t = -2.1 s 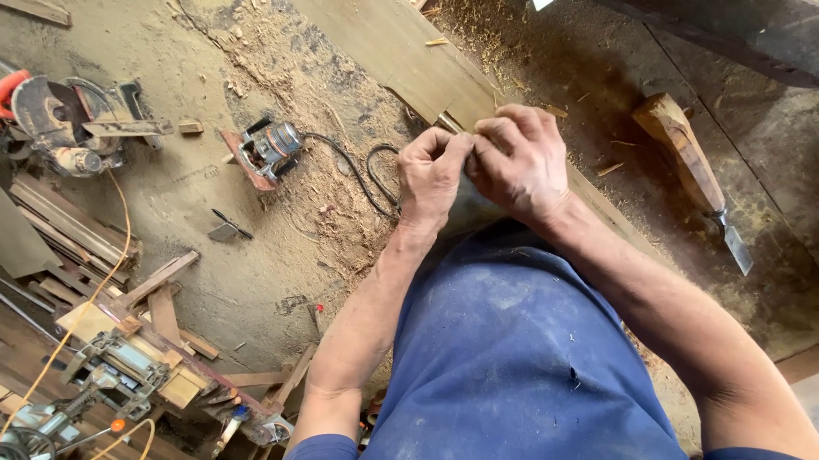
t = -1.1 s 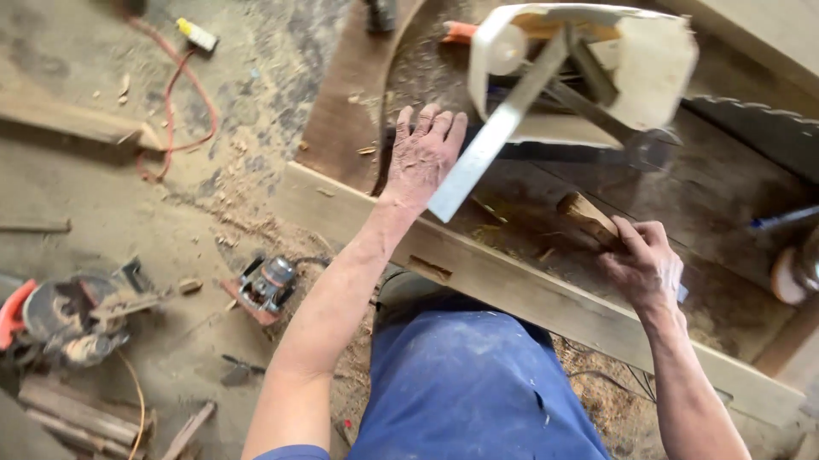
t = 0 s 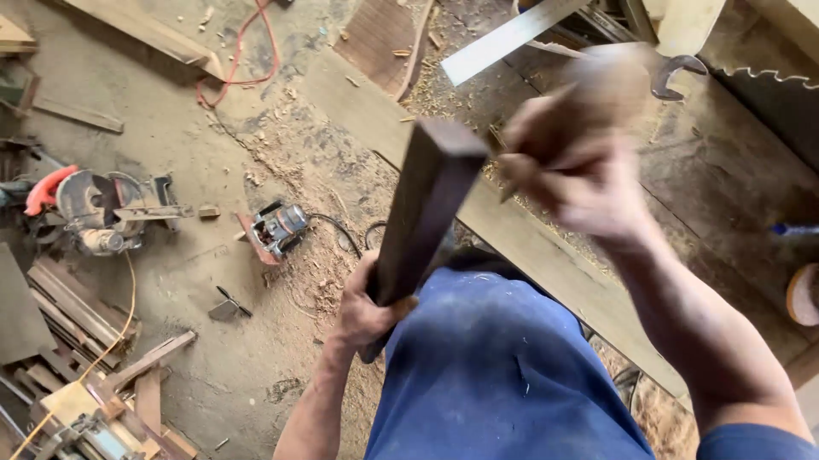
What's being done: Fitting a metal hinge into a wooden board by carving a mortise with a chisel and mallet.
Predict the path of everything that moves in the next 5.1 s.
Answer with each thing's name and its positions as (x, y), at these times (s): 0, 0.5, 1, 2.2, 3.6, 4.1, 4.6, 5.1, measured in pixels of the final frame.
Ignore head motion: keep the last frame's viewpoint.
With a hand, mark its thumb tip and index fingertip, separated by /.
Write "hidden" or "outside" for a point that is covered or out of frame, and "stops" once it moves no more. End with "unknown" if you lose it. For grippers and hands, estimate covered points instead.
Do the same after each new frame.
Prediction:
wood-handled chisel: (582, 109) (400, 141) (402, 115) hidden (461, 77) (373, 109) (382, 175) (390, 226)
dark wooden club mallet: (412, 224) (253, 251) (207, 280) (426, 204) (216, 214) (139, 263) (300, 204) (322, 209)
left hand: (410, 306)/(391, 270) (320, 327)/(297, 279) (290, 351)/(284, 302) (387, 298)/(369, 235) (251, 311)/(158, 235) (204, 317)/(67, 236) (300, 233)/(263, 138) (304, 300)/(237, 237)
right hand: (502, 165)/(514, 161) (374, 167)/(381, 142) (386, 156)/(396, 149) (405, 171)/(410, 166) (413, 72)/(455, 36) (335, 121)/(355, 89) (358, 163)/(390, 107) (388, 196)/(398, 186)

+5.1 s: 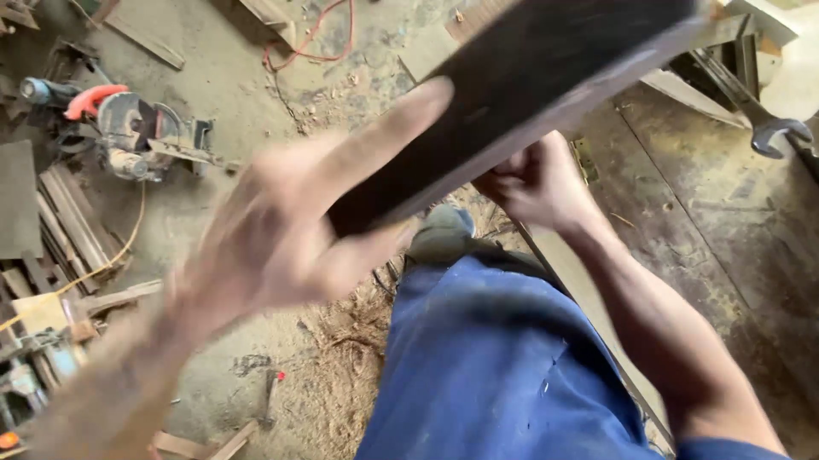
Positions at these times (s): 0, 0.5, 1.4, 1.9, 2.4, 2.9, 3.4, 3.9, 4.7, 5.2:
wood-handled chisel: (466, 197) (452, 244) (680, 210) stops
dark wooden club mallet: (480, 115) (352, 251) (465, 78) (478, 80) (450, 81) stops
brass hinge: (582, 160) (582, 160) (582, 160) (582, 160) (582, 160) (573, 166) (586, 158) (486, 183) (495, 177) (495, 173)
left hand: (408, 217)/(409, 105) (365, 278)/(328, 229) (461, 94)/(466, 28) (502, 92)/(511, 30) (471, 186)/(490, 168) (461, 221)/(468, 210) (488, 233)/(495, 225) (490, 198)/(491, 204) (485, 181)/(483, 187) (489, 180)/(484, 192)
right hand: (481, 161)/(497, 152) (465, 217)/(446, 184) (488, 203)/(484, 198) (501, 199)/(500, 165) (549, 188)/(549, 167) (571, 182)/(588, 163) (585, 174)/(587, 165) (493, 194)/(493, 186) (496, 204)/(501, 181) (504, 196)/(509, 183)

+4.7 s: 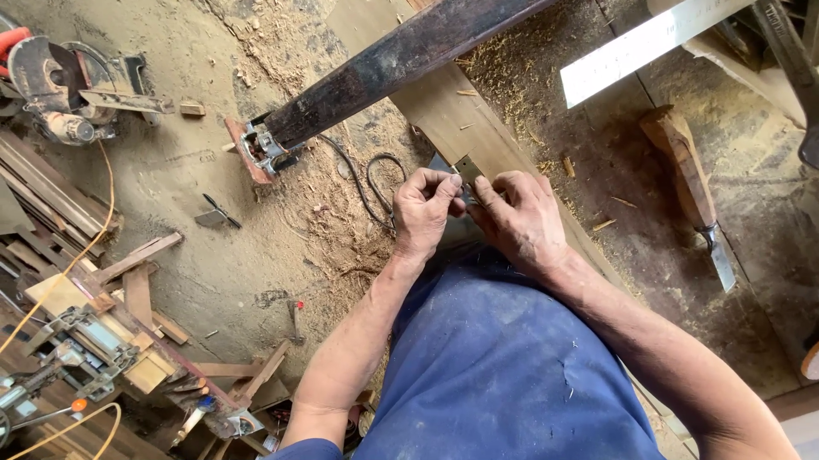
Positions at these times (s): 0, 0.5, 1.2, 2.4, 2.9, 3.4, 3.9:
left hand: (458, 175)/(456, 181) (462, 175)/(458, 189) (474, 169)/(464, 193) (437, 302)/(427, 294) (445, 304)/(434, 295) (450, 303)/(437, 293) (429, 287)/(425, 283)
right hand: (471, 206)/(476, 181) (479, 202)/(484, 187) (494, 223)/(484, 181) (537, 187)/(544, 170) (547, 210)/(531, 228) (558, 187)/(552, 203) (557, 176)/(562, 183)

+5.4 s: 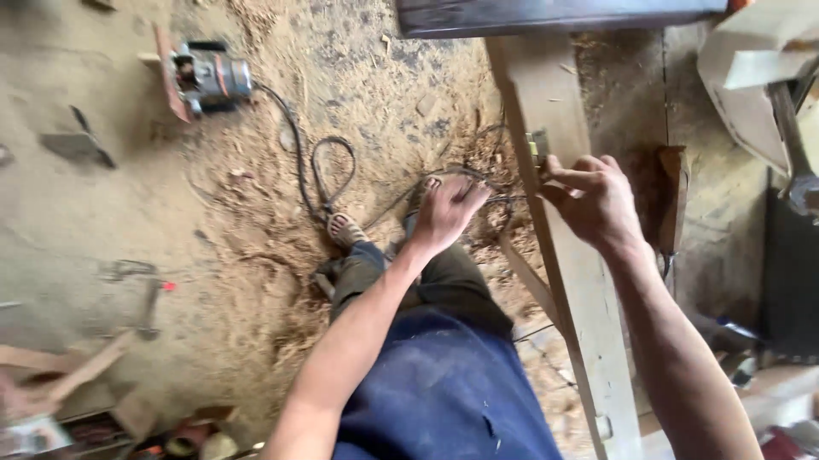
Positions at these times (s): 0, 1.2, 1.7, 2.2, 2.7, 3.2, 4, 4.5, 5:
brass hinge: (539, 153) (531, 157) (533, 157) (531, 158) (532, 157) (531, 159) (518, 165) (517, 167) (512, 171)
left hand: (481, 192)/(470, 214) (526, 158)/(508, 130) (517, 159)/(520, 131) (513, 158)/(513, 131) (526, 155)/(527, 120) (522, 159)/(515, 126) (512, 168)/(506, 140) (530, 164)/(509, 147) (516, 165)/(500, 174)
right hand: (540, 187)/(542, 169) (544, 233)/(533, 188) (558, 223)/(535, 185) (557, 231)/(532, 188) (535, 226)/(520, 194) (552, 229)/(532, 188) (522, 238)/(521, 198) (527, 239)/(530, 185) (539, 225)/(532, 196)

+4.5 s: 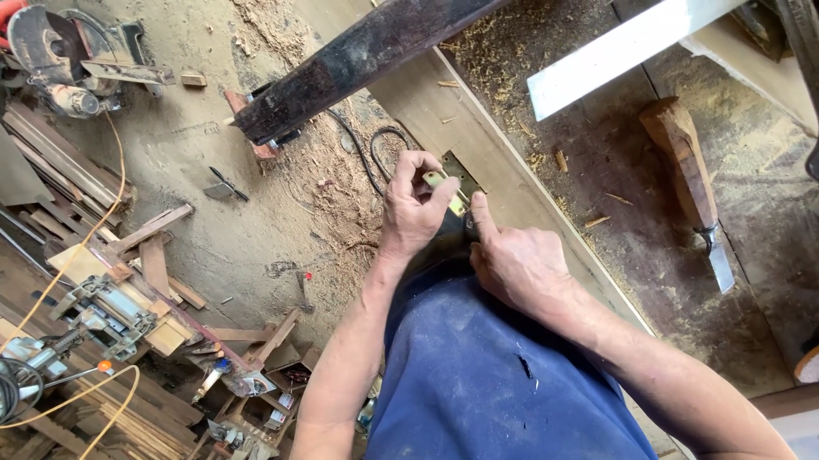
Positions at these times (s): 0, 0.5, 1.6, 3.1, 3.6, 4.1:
brass hinge: (450, 185) (458, 183) (454, 179) (447, 169) (587, 310) (755, 242)
left hand: (458, 182)/(435, 169) (462, 175)/(452, 186) (463, 165)/(450, 184) (453, 174)/(451, 175) (595, 338)/(575, 318) (501, 245)/(518, 200)
right hand: (477, 255)/(479, 194) (492, 236)/(481, 206) (535, 199)/(540, 196) (542, 253)/(538, 240) (590, 292)/(555, 249) (723, 231)/(709, 250)

